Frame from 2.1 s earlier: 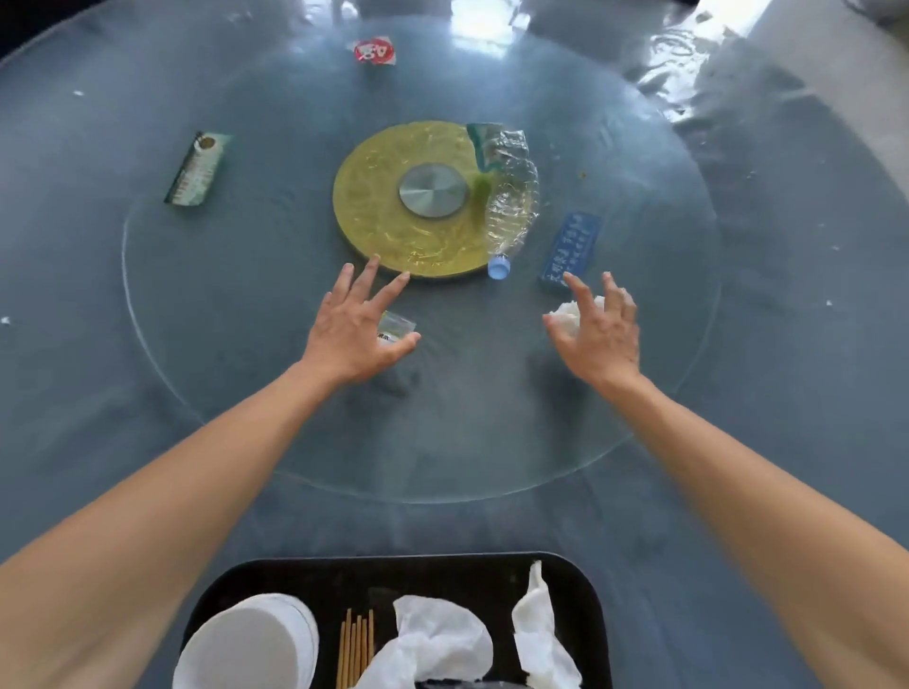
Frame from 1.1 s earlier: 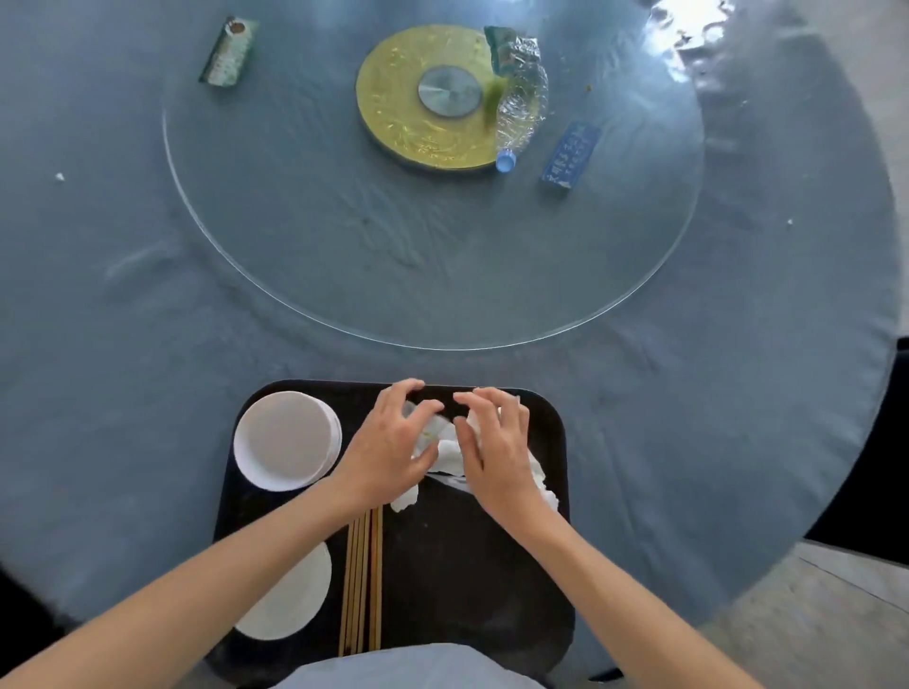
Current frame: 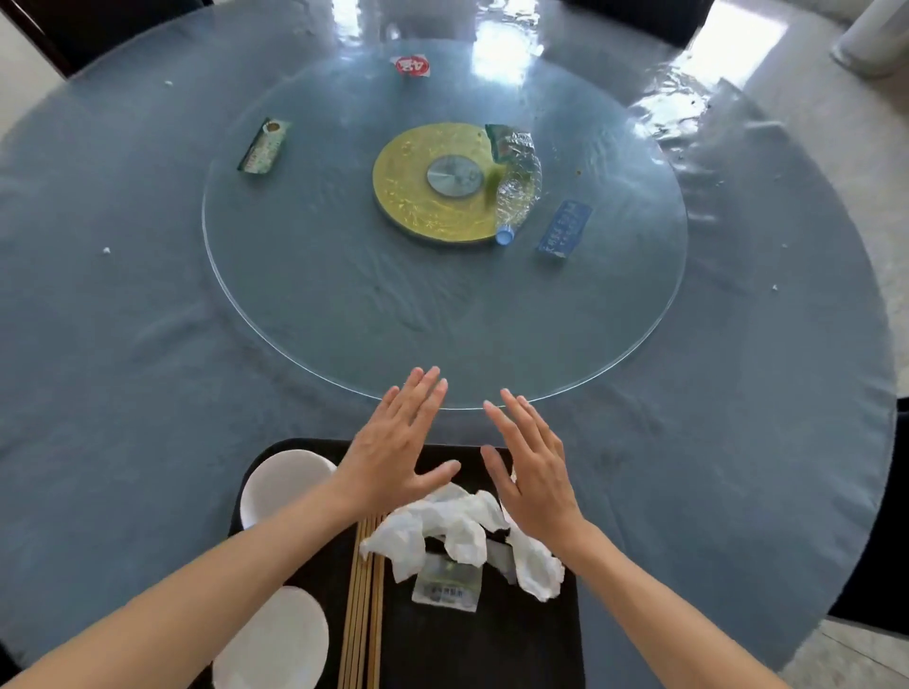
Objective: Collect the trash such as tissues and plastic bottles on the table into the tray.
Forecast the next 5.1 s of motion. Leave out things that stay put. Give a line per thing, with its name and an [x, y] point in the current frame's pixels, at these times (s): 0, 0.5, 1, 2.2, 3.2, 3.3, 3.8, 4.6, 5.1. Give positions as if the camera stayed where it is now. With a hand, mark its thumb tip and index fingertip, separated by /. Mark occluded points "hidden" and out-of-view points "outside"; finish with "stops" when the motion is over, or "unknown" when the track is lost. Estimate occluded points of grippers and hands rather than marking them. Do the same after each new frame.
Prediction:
teal snack packet: [508, 143] [508, 143] [505, 143] [488, 321] [528, 616] [527, 614] [543, 617] stops
left hand: [457, 461]/[441, 381] [462, 174]/[463, 123] [507, 160]/[507, 135] [465, 334]/[447, 315] [500, 637]/[509, 596] [501, 631]/[510, 591] [515, 572]/[518, 523] [483, 220]/[462, 211] [511, 211]/[494, 199]
right hand: [488, 446]/[488, 405] [531, 179]/[543, 139] [520, 143]/[521, 132] [518, 338]/[529, 293] [556, 649]/[574, 602] [554, 646]/[574, 596] [573, 594]/[588, 541] [544, 239]/[556, 222] [526, 204]/[544, 196]

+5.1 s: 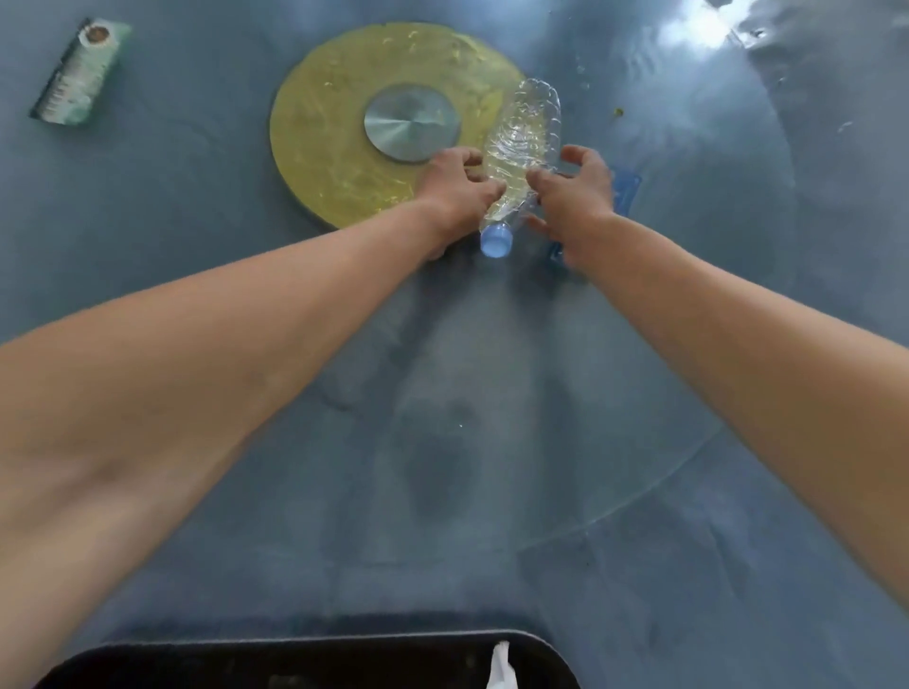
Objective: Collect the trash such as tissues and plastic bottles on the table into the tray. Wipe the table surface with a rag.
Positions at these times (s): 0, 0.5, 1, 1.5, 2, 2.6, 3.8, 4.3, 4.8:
clear plastic bottle with blue cap: [520, 156] [546, 258] outside outside outside outside hidden hidden hidden
left hand: [504, 187]/[476, 161] [509, 320]/[495, 259] outside outside outside outside unknown
right hand: [530, 173]/[561, 154] [560, 300]/[590, 263] outside outside outside outside unknown

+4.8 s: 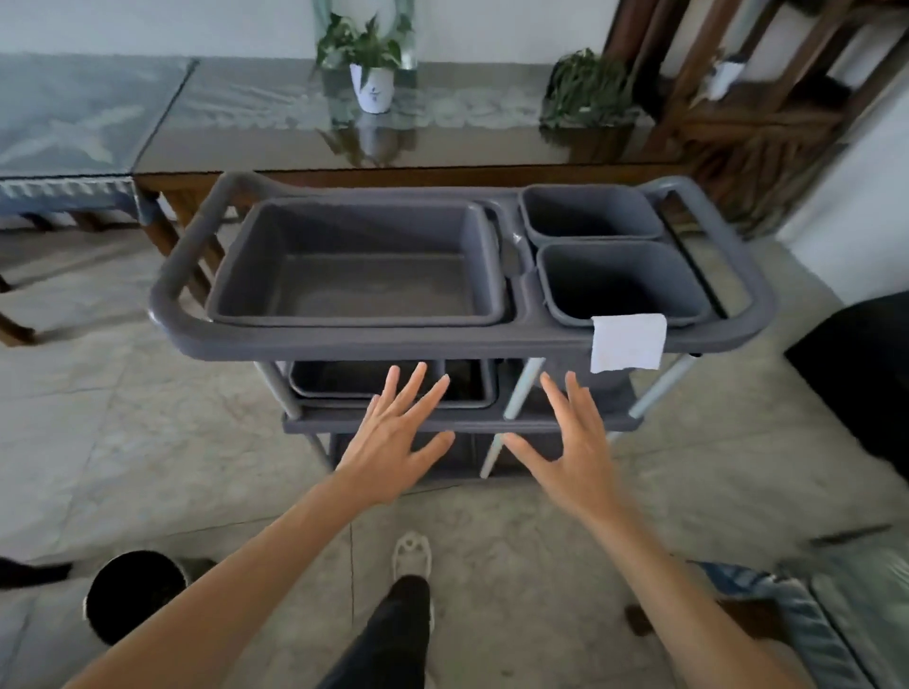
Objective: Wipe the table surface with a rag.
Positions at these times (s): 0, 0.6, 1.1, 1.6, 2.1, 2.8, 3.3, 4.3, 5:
white rag: [628, 342] [628, 342] [638, 344] [660, 265] [615, 119] outside outside hidden hidden
left hand: [450, 431]/[446, 374] [574, 343]/[616, 304] [608, 354]/[633, 332] [644, 245]/[648, 245] [596, 69]/[592, 84] outside unknown
right hand: [511, 437]/[546, 371] [638, 337]/[676, 316] [659, 337]/[681, 308] [699, 265]/[682, 258] [651, 73]/[624, 76] outside unknown

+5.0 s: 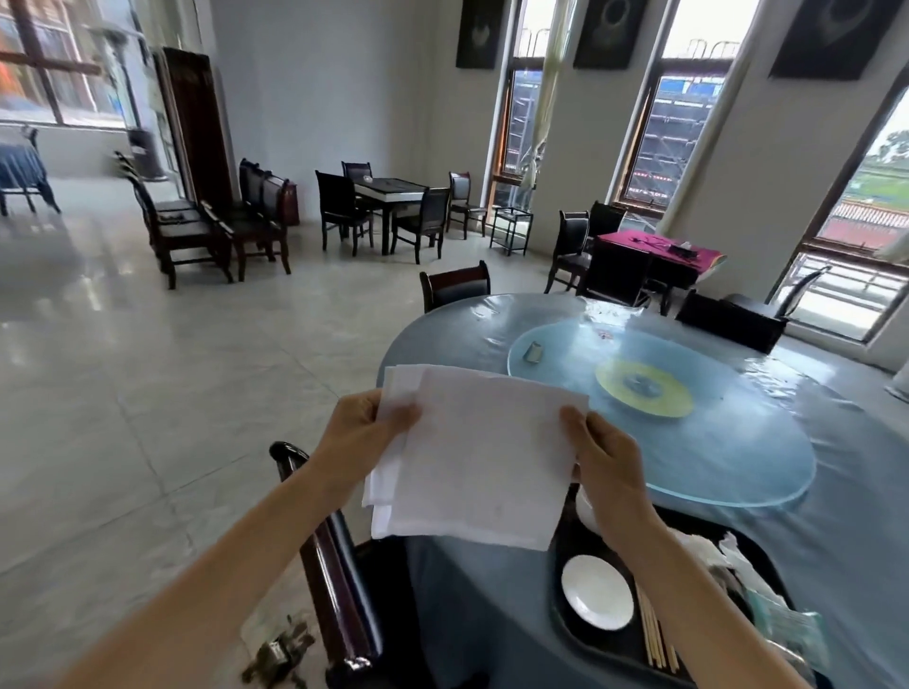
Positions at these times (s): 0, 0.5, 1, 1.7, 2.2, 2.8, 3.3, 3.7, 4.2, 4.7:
white rag: [476, 455] [314, 375] [300, 351] [362, 337] [414, 345] [427, 384] [427, 384] [429, 386] [439, 358] [457, 334]
left hand: [419, 406]/[423, 414] [269, 335]/[273, 337] [275, 319]/[277, 318] [383, 325]/[387, 330] [395, 316]/[395, 319] [398, 351]/[401, 353] [415, 389]/[435, 378] [411, 403]/[433, 382] [430, 368]/[443, 352] [450, 337]/[462, 329]
right hand: [563, 413]/[567, 449] [397, 358]/[389, 374] [367, 347]/[360, 352] [379, 314]/[383, 326] [469, 352]/[463, 360] [492, 399]/[495, 404] [421, 398]/[437, 389] [417, 400]/[433, 382] [430, 369]/[444, 356] [450, 341]/[461, 330]

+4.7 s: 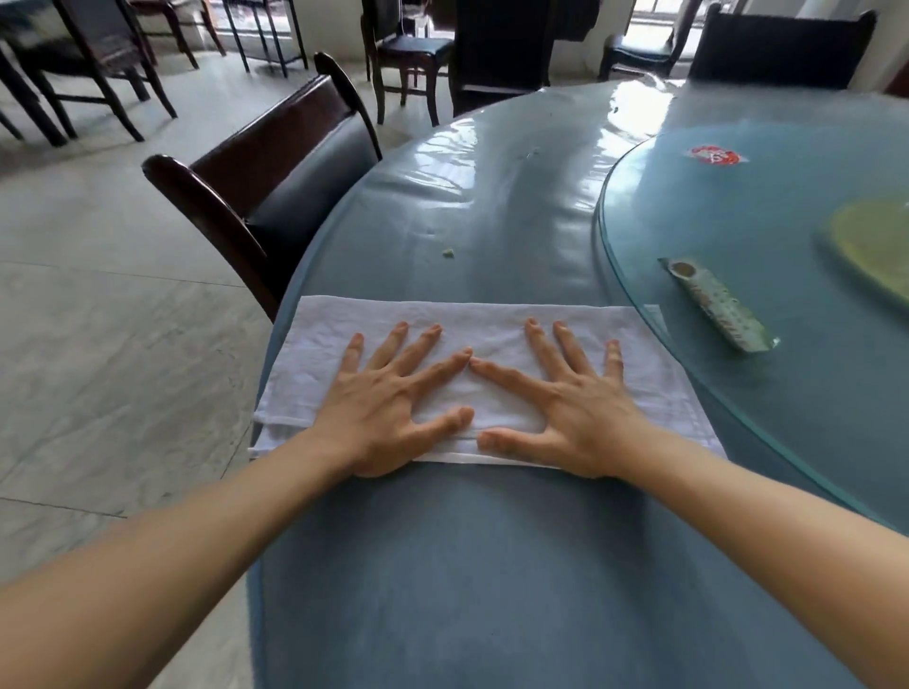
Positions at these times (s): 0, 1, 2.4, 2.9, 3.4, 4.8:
white rag: [480, 381] [457, 285] [496, 139] [507, 126] [531, 117] [651, 86]
left hand: [469, 411]/[469, 340] [454, 337]/[457, 258] [476, 147]/[502, 130] [486, 134]/[520, 120] [510, 118]/[547, 109] [631, 82]/[669, 84]
right hand: [484, 435]/[479, 351] [460, 338]/[464, 271] [483, 155]/[504, 134] [493, 137]/[520, 125] [518, 130]/[545, 116] [636, 89]/[665, 89]

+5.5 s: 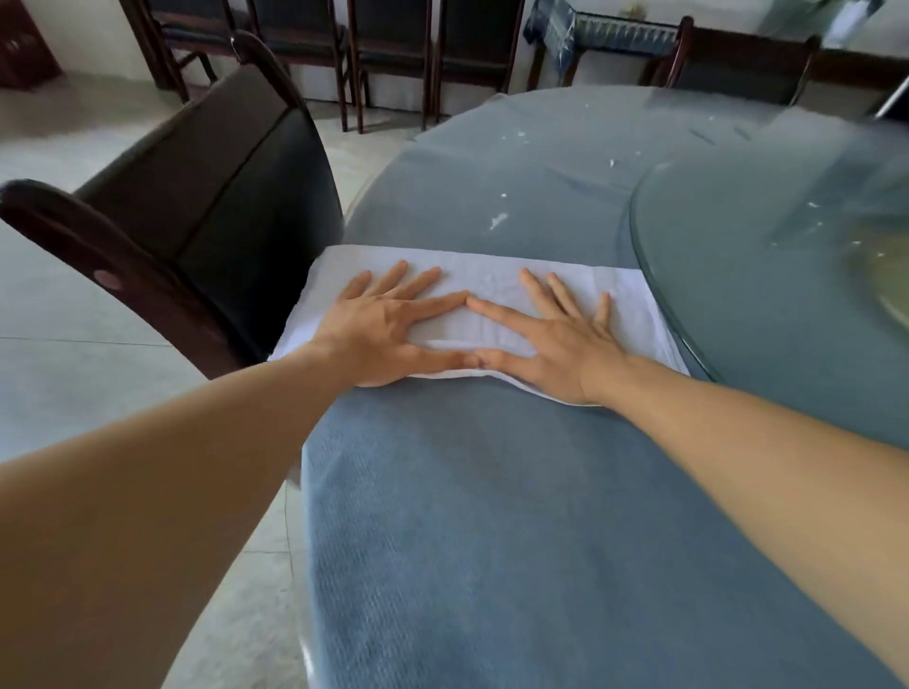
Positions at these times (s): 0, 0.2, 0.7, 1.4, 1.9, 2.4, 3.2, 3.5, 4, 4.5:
white rag: [480, 321] [472, 268] [477, 204] [489, 168] [532, 138] [573, 118] [641, 103] [664, 107] [732, 110] [781, 114]
left hand: [473, 357]/[465, 286] [457, 294]/[460, 243] [453, 215]/[469, 186] [469, 176]/[499, 156] [511, 142]/[542, 134] [554, 120]/[584, 114] [623, 101]/[657, 108] [647, 106]/[681, 111] [716, 106]/[747, 114] [763, 109]/[796, 119]
right hand: [477, 352]/[475, 296] [461, 292]/[467, 249] [458, 221]/[471, 189] [476, 179]/[499, 160] [522, 149]/[541, 135] [564, 126]/[585, 121] [628, 103]/[655, 109] [651, 107]/[678, 110] [720, 109]/[744, 111] [767, 112]/[794, 116]

